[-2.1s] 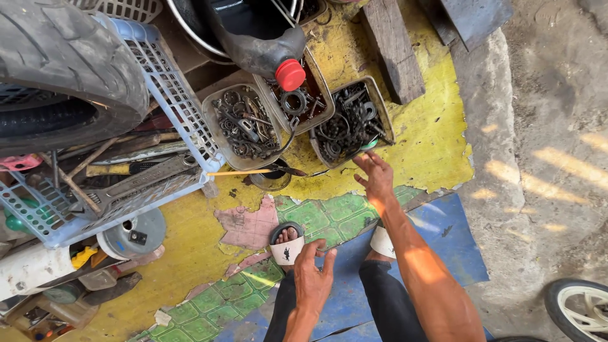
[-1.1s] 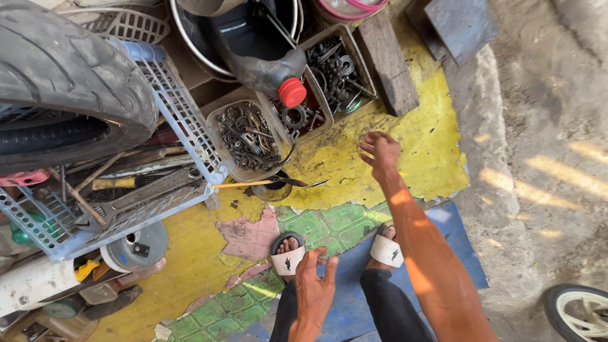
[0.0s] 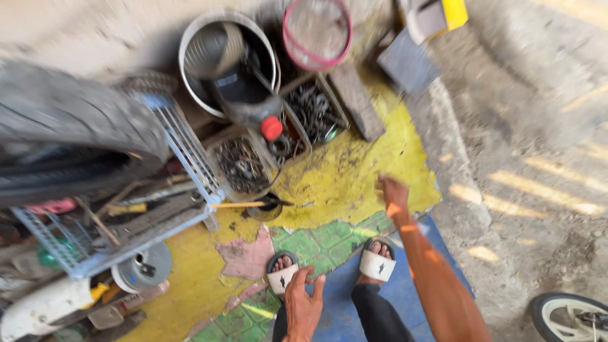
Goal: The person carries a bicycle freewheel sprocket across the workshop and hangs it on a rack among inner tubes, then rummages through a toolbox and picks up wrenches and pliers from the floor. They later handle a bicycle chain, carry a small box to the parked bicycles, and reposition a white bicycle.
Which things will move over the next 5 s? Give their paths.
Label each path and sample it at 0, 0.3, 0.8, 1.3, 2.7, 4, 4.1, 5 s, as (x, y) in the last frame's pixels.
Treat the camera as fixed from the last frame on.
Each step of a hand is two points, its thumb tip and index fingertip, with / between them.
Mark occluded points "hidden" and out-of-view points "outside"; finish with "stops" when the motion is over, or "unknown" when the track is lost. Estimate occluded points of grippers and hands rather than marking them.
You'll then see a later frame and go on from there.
small yellow and blue cardboard box: (435, 16) (435, 16) (435, 16) (435, 16) outside outside outside hidden
left hand: (322, 277)/(312, 268) (331, 277)/(317, 263) (477, 94)/(430, 47) unknown
right hand: (380, 168)/(375, 169) (408, 205)/(402, 207) (462, 190)/(448, 190) (518, 236)/(506, 237) outside unknown

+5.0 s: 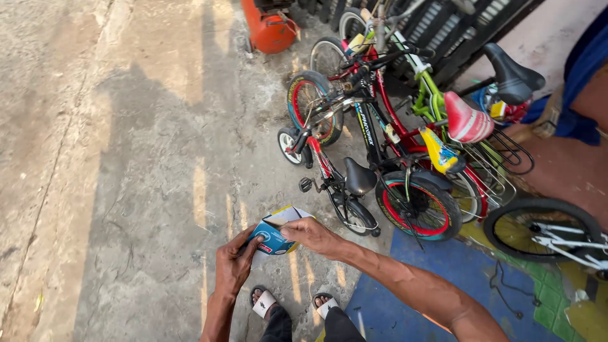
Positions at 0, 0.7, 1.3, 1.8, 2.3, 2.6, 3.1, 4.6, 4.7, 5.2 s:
small yellow and blue cardboard box: (281, 232) (395, 224) (562, 233) (599, 217) outside outside outside outside outside outside
left hand: (260, 239)/(257, 226) (341, 220)/(341, 212) (474, 230)/(466, 224) (492, 207)/(482, 211) (509, 203)/(498, 207) (534, 195)/(529, 199) (582, 209)/(574, 213) (595, 139)/(557, 133) (598, 152)/(571, 139) (600, 141)/(587, 147)
right hand: (284, 234)/(274, 234) (353, 232)/(356, 223) (464, 236)/(469, 229) (511, 236)/(499, 223) (537, 235)/(529, 225) (571, 234)/(560, 233) outside outside outside outside

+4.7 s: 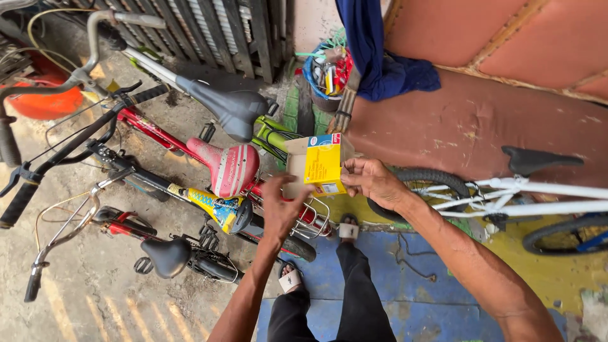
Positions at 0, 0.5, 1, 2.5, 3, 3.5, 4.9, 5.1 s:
small yellow and blue cardboard box: (317, 164) (336, 138) (324, 129) (333, 158) (330, 157) (342, 150) (305, 75) (312, 70)
left hand: (312, 190)/(291, 175) (331, 159)/(329, 164) (337, 149)/(336, 148) (318, 168)/(311, 162) (319, 160)/(315, 158) (326, 160)/(322, 145) (272, 172)/(239, 158) (271, 172)/(240, 161)
right hand: (345, 177)/(341, 173) (353, 151)/(352, 145) (356, 138)/(363, 125) (360, 170)/(357, 147) (348, 164)/(347, 159) (345, 158)/(346, 153) (313, 88)/(309, 91) (317, 81)/(313, 83)

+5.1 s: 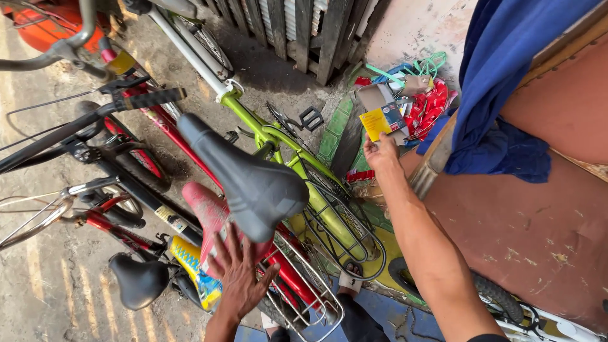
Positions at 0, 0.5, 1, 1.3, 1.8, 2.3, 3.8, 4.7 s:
small yellow and blue cardboard box: (382, 115) (404, 98) (409, 94) (410, 96) (413, 94) (413, 94) hidden hidden
left hand: (280, 265)/(246, 229) (277, 273)/(249, 237) (266, 278)/(246, 245) (262, 279)/(241, 245) (270, 276)/(239, 239) (279, 263)/(240, 213) outside outside
right hand: (382, 128)/(376, 127) (403, 108)/(397, 105) (406, 92)/(401, 88) (410, 95)/(401, 93) (423, 113)/(398, 98) (453, 200)/(419, 186) outside outside

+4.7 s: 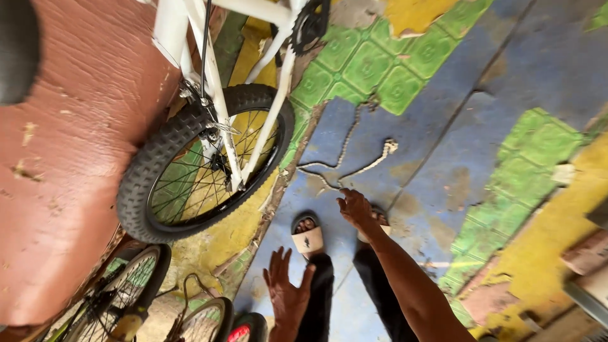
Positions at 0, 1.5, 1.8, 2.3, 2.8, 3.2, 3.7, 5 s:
length of bicycle chain: (342, 169) (517, 242) outside hidden hidden hidden hidden hidden
left hand: (312, 265)/(288, 250) outside/(391, 308) outside unknown
right hand: (338, 199)/(341, 190) (574, 270)/(579, 272) unknown

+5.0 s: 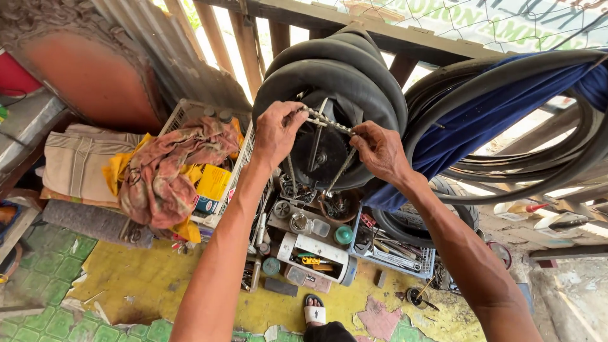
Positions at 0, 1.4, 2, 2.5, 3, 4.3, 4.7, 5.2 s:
length of bicycle chain: (328, 123) (319, 154) (322, 162) (333, 159) (332, 151) hidden hidden hidden
left hand: (304, 115)/(302, 108) (336, 210)/(339, 209) (333, 247)/(330, 236) (314, 234)/(314, 233) (303, 248)/(304, 248) outside outside outside
right hand: (355, 139)/(354, 134) (327, 232)/(333, 221) (334, 224)/(333, 231) (345, 222)/(343, 224) (342, 217)/(343, 217) outside/(244, 336) outside outside

